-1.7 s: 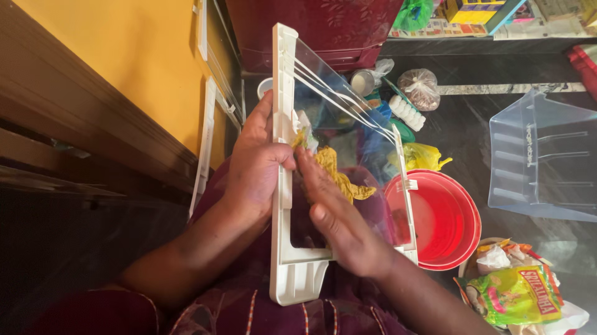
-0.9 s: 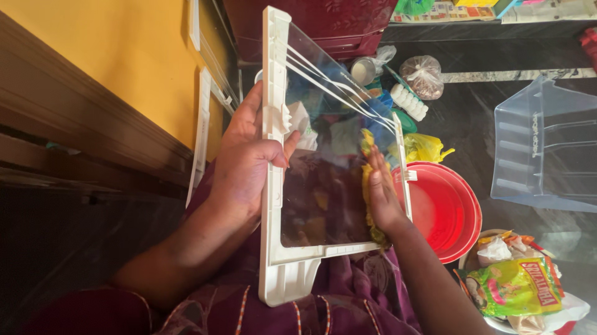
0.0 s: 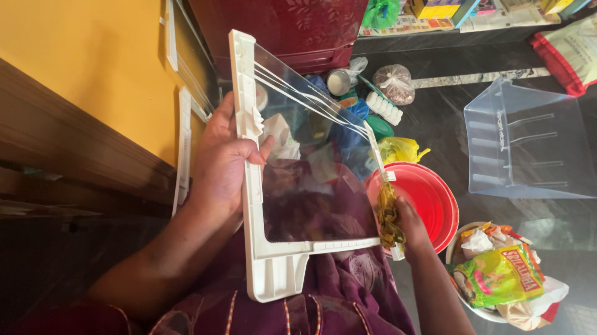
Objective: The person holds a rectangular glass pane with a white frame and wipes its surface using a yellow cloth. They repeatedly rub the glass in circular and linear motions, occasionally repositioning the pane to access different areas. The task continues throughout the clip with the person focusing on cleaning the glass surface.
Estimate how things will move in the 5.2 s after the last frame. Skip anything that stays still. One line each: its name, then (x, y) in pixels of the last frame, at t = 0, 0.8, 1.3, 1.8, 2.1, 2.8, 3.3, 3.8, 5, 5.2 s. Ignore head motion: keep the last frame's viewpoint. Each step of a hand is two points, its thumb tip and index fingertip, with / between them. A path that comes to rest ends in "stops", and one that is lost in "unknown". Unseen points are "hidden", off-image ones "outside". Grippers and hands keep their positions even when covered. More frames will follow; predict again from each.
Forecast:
white-framed glass fridge shelf: (315, 172) (322, 165) (321, 171) (308, 169) (306, 166) (304, 166) (302, 165) (307, 166) (319, 170) (323, 172)
yellow cloth: (388, 216) (367, 219) (291, 234) (336, 198) (315, 205) (287, 218) (349, 247) (294, 179) (324, 185) (286, 192)
left hand: (256, 159)/(253, 91) (266, 153)/(257, 79) (266, 152)/(260, 82) (266, 152)/(253, 88) (263, 150)/(249, 86) (263, 151)/(250, 88) (262, 152)/(246, 90) (262, 155)/(244, 89) (268, 160)/(258, 90) (270, 162)/(262, 87)
right hand: (402, 200)/(387, 201) (358, 226)/(366, 243) (278, 252)/(300, 262) (346, 169)/(342, 157) (316, 216)/(314, 176) (302, 216)/(279, 204) (349, 229)/(329, 223) (295, 214)/(294, 166) (331, 209)/(329, 178) (294, 234)/(279, 188)

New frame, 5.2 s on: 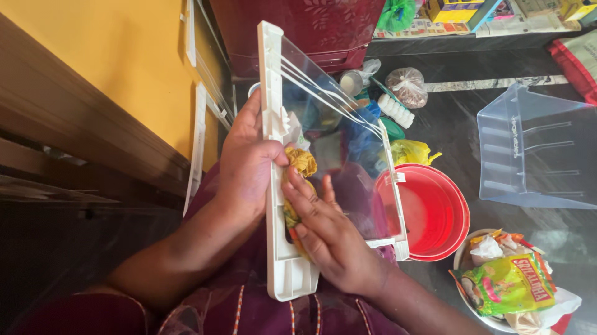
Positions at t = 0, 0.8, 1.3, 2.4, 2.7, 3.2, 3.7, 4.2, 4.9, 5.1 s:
white-framed glass fridge shelf: (334, 167) (332, 165) (330, 162) (326, 154) (327, 160) (327, 163) (327, 165) (322, 163) (327, 158) (327, 156)
yellow cloth: (297, 186) (344, 152) (363, 116) (295, 38) (289, 59) (323, 120) (326, 173) (352, 165) (306, 166) (337, 170)
left hand: (282, 155)/(277, 80) (283, 154)/(275, 77) (279, 157)/(270, 83) (283, 150)/(274, 74) (284, 152)/(274, 81) (278, 153)/(266, 86) (275, 148)/(269, 86) stops
right hand: (302, 229)/(290, 181) (345, 147)/(339, 124) (371, 138)/(366, 138) (303, 51)/(296, 28) (293, 82)/(284, 64) (303, 153)/(294, 138) (318, 229)/(300, 216) (363, 152)/(362, 136) (285, 215)/(281, 165) (322, 217)/(322, 179)

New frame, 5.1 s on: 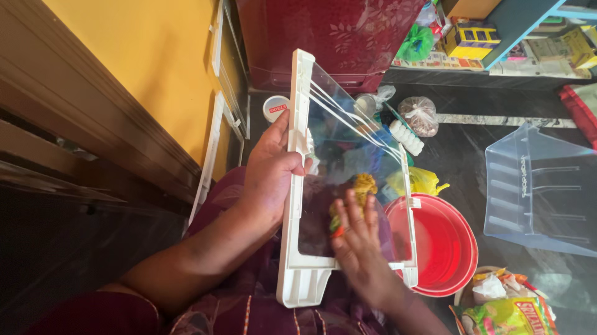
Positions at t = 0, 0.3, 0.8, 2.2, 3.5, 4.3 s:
white-framed glass fridge shelf: (349, 184) (351, 187) (352, 189) (344, 183) (357, 193) (358, 193)
yellow cloth: (354, 197) (400, 220) (420, 242) (384, 161) (334, 199) (430, 212)
right hand: (336, 243)/(339, 205) (389, 232)/(397, 211) (395, 242)/(392, 228) (393, 138)/(393, 129) (327, 219)/(327, 181) (440, 213)/(428, 222)

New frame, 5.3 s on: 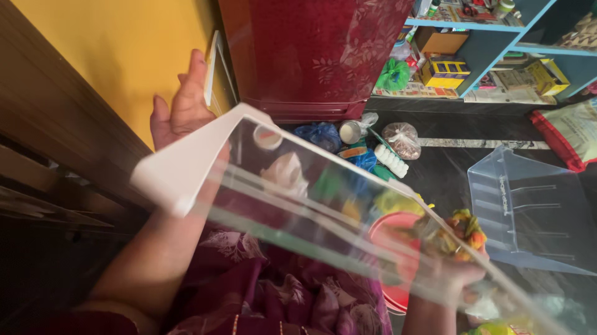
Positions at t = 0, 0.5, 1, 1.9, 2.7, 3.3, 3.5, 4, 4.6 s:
white-framed glass fridge shelf: (326, 214) (306, 223) (295, 228) (300, 225) (302, 207) (314, 208) (311, 208) (310, 214) (314, 216)
yellow cloth: (455, 236) (428, 238) (397, 255) (403, 276) (322, 218) (252, 197) (309, 184) (379, 221) (394, 282)
left hand: (158, 104)/(199, 65) (224, 152)/(245, 118) (218, 160)/(238, 128) (232, 164)/(252, 124) (243, 161)/(266, 109) (269, 158)/(276, 108) (263, 174)/(271, 106) (265, 175)/(275, 113) (268, 172)/(280, 112)
right hand: (485, 243)/(477, 225) (448, 243)/(426, 221) (410, 241)/(381, 251) (412, 273)/(402, 274) (321, 226)/(325, 197) (259, 215)/(266, 166) (313, 183)/(321, 152) (382, 222)/(385, 217) (391, 296)/(394, 284)

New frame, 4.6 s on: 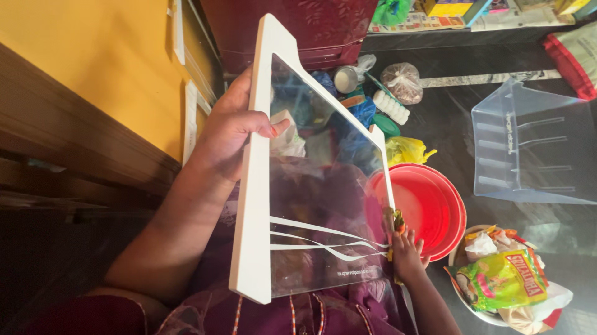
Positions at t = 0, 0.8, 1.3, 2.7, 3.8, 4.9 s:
white-framed glass fridge shelf: (319, 179) (330, 179) (328, 179) (330, 185) (331, 187) (320, 192)
yellow cloth: (396, 231) (327, 248) (362, 227) (371, 149) (323, 94) (300, 133)
left hand: (263, 132)/(271, 57) (288, 133)/(289, 51) (292, 135)/(283, 50) (300, 136)/(298, 51) (304, 140)/(301, 52) (229, 72)/(289, 55)
right hand: (394, 245)/(397, 233) (333, 240)/(325, 197) (393, 237)/(380, 205) (373, 129)/(361, 140) (336, 53)/(343, 20) (296, 124)/(307, 113)

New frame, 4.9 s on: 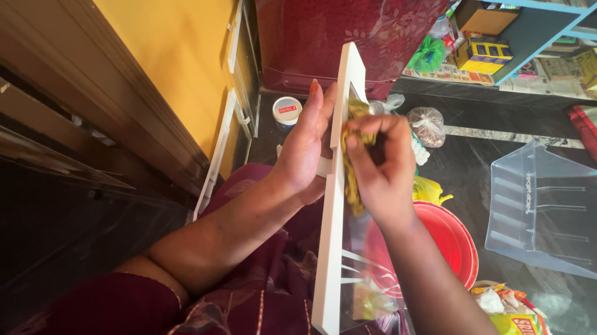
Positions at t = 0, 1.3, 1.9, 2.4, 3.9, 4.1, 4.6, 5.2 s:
white-framed glass fridge shelf: (368, 205) (368, 201) (381, 204) stops
yellow cloth: (355, 149) (347, 240) (387, 287) (407, 284) (409, 254) (401, 238) (374, 230) (404, 250)
left hand: (310, 84)/(362, 79) (346, 146)/(354, 81) (357, 146)/(345, 76) (359, 147)/(356, 73) (363, 145)/(355, 79) (366, 145)/(353, 82) (362, 151)/(353, 89) (362, 151)/(352, 89)
right hand: (352, 140)/(367, 132) (367, 261)/(360, 249) outside (410, 298)/(408, 306) (427, 241)/(420, 219) (410, 226)/(411, 212) (393, 296)/(370, 228) (414, 242)/(411, 233)

